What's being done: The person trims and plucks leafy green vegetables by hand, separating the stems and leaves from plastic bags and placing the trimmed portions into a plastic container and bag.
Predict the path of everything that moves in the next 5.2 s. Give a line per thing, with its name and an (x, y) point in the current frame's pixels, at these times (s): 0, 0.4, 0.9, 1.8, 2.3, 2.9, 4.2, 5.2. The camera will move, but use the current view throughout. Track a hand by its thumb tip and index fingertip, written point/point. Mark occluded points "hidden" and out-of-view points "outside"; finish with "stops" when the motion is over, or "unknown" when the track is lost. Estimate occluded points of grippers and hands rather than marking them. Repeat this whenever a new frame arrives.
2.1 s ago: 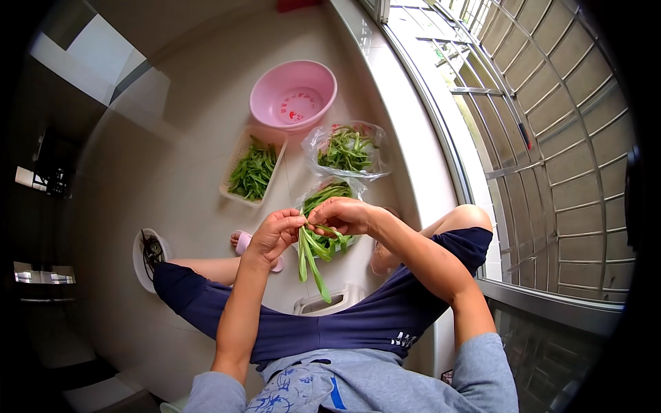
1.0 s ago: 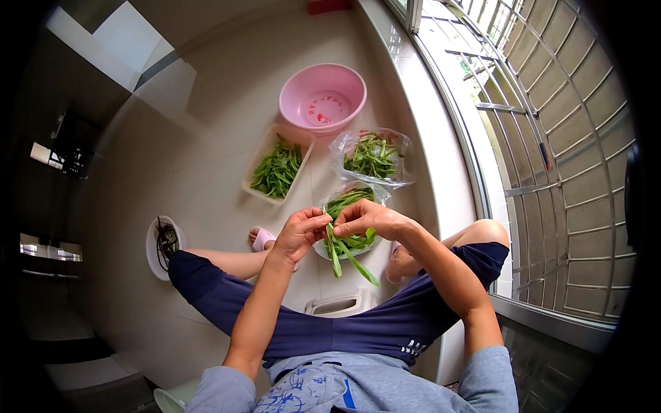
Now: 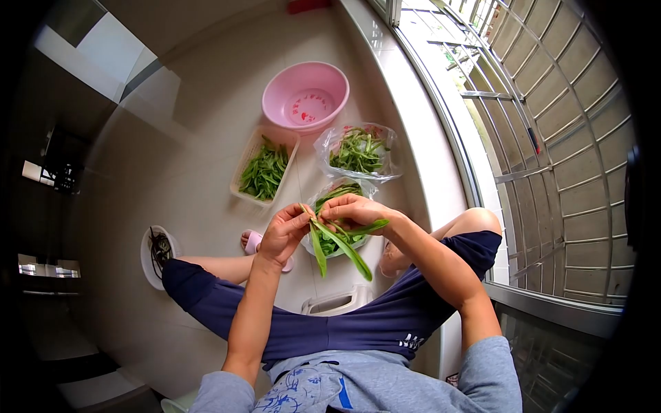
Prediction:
leafy green vegetable stalk: (329, 234) (330, 237) (321, 234) (356, 196) (379, 168) (362, 175) hidden hidden
left hand: (305, 214)/(309, 213) (306, 214)/(311, 213) (300, 212)/(305, 209) (323, 184)/(327, 180) (337, 175)/(343, 172) (333, 194)/(334, 188) (297, 224)/(300, 221) (344, 201)/(344, 200)
right hand: (325, 213)/(325, 222) (323, 220)/(328, 231) (334, 198)/(333, 208) (368, 164)/(367, 168) (392, 138)/(385, 142) (368, 145)/(363, 149) (311, 145)/(309, 145) (366, 156)/(362, 158)

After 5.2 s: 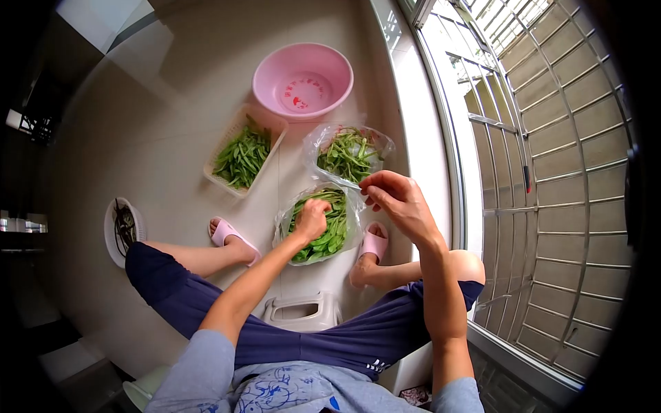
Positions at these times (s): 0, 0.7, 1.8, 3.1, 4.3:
leafy green vegetable stalk: hidden hidden (325, 247) (359, 148) (355, 146)
left hand: (327, 212)/(327, 210) (339, 219)/(340, 219) (305, 219)/(303, 219) (345, 127)/(344, 124) (352, 128)/(350, 127)
right hand: (371, 188)/(365, 188) (369, 194)/(365, 189) (332, 234)/(333, 233) (360, 140)/(360, 146) (358, 132)/(358, 134)

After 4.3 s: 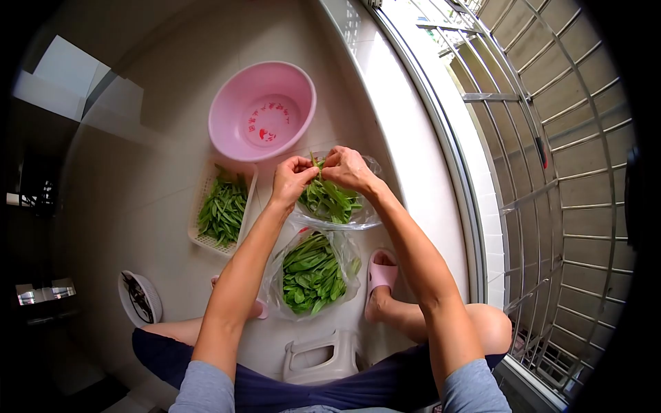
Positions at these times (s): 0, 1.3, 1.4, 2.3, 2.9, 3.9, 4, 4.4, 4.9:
leafy green vegetable stalk: (326, 190) (287, 298) (285, 304) (291, 327) (270, 337) (263, 331) (264, 331) (248, 354) (271, 313)
left hand: (318, 169)/(315, 166) (269, 282)/(264, 272) (265, 292)/(262, 282) (260, 315)/(255, 306) (233, 328)/(234, 320) (230, 326)/(233, 320) (230, 326)/(233, 318) (215, 344)/(216, 339) (236, 307)/(240, 293)
right hand: (325, 173)/(327, 172) (302, 309)/(305, 298) (302, 308)/(303, 304) (320, 325)/(314, 329) (328, 304)/(325, 307) (327, 305)/(327, 308) (326, 306)/(324, 312) (322, 328)/(320, 326) (290, 351)/(289, 349)

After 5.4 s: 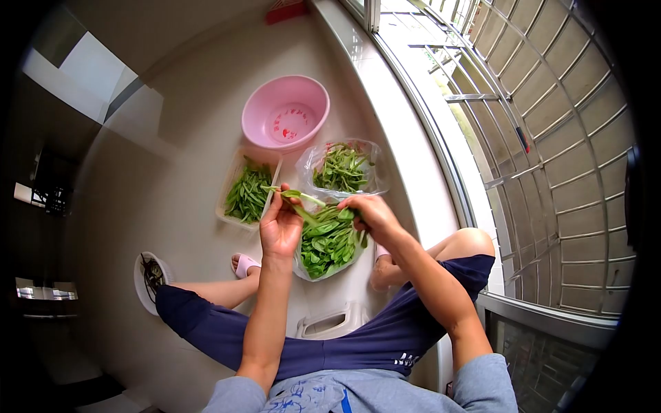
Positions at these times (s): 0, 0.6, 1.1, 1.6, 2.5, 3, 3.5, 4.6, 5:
leafy green vegetable stalk: (304, 200) (366, 178) (361, 185) (398, 170) hidden hidden hidden hidden hidden
left hand: (277, 194)/(281, 186) (338, 169)/(341, 170) (349, 194)/(349, 192) (333, 166)/(330, 163) (155, 190)/(156, 184) (182, 189)/(182, 183) (167, 183)/(167, 178) (190, 192)/(188, 184) (233, 209)/(232, 199)
right hand: (349, 202)/(342, 208) (378, 165)/(371, 165) (361, 179)/(359, 175) (396, 151)/(390, 150) (248, 163)/(247, 164) (325, 229)/(322, 227) (326, 233)/(324, 226) (334, 214)/(333, 214) (320, 226)/(320, 223)

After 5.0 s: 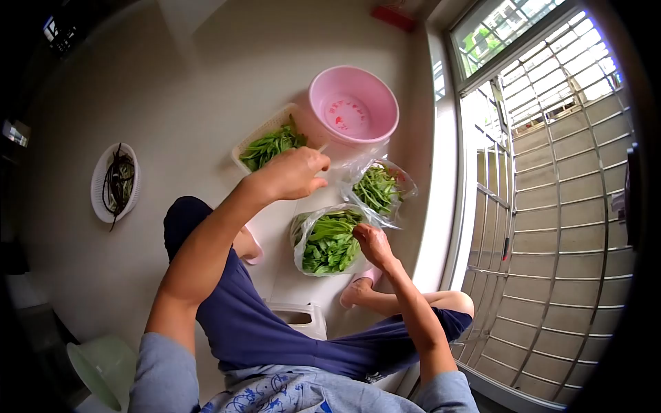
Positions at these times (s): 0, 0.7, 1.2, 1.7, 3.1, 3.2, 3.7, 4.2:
narrow green vegetable leaf: (356, 231) (376, 215) (370, 212) (372, 220) (375, 226) (374, 226) (359, 196) (363, 184)
left hand: (322, 183)/(322, 171) (354, 237)/(357, 226) (365, 211)/(363, 212) (368, 223)/(364, 223) (363, 231)/(361, 233) (361, 233)/(361, 234) (359, 190)/(359, 193) (361, 178)/(361, 180)
right hand: (357, 234)/(358, 231) (379, 235)/(370, 233) (380, 228)/(365, 226) (378, 221)/(373, 222) (380, 232)/(377, 230) (381, 235)/(378, 235) (411, 196)/(410, 203) (371, 205)/(369, 214)

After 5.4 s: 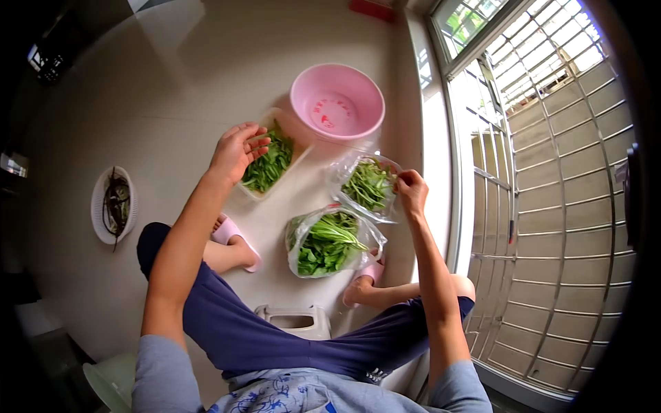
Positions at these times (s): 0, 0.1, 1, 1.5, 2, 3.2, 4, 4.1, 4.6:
leafy green vegetable stalk: hidden hidden hidden hidden (344, 227) (350, 253) (326, 265) (320, 270) (318, 275)
left hand: (253, 126)/(259, 126) (262, 129)/(266, 127) (287, 149)/(289, 147) (295, 160)/(299, 158) (298, 157)/(302, 155) (351, 258)/(349, 247) (350, 255)/(348, 250) (346, 255)/(344, 250) (337, 251)/(338, 246)
right hand: (400, 178)/(399, 176) (399, 174)/(399, 168) (354, 243)/(358, 242) (352, 244)/(357, 235) (349, 235)/(351, 232) (363, 252)/(360, 245) (362, 239)/(358, 236) (362, 239)/(360, 234) (373, 227)/(371, 228)

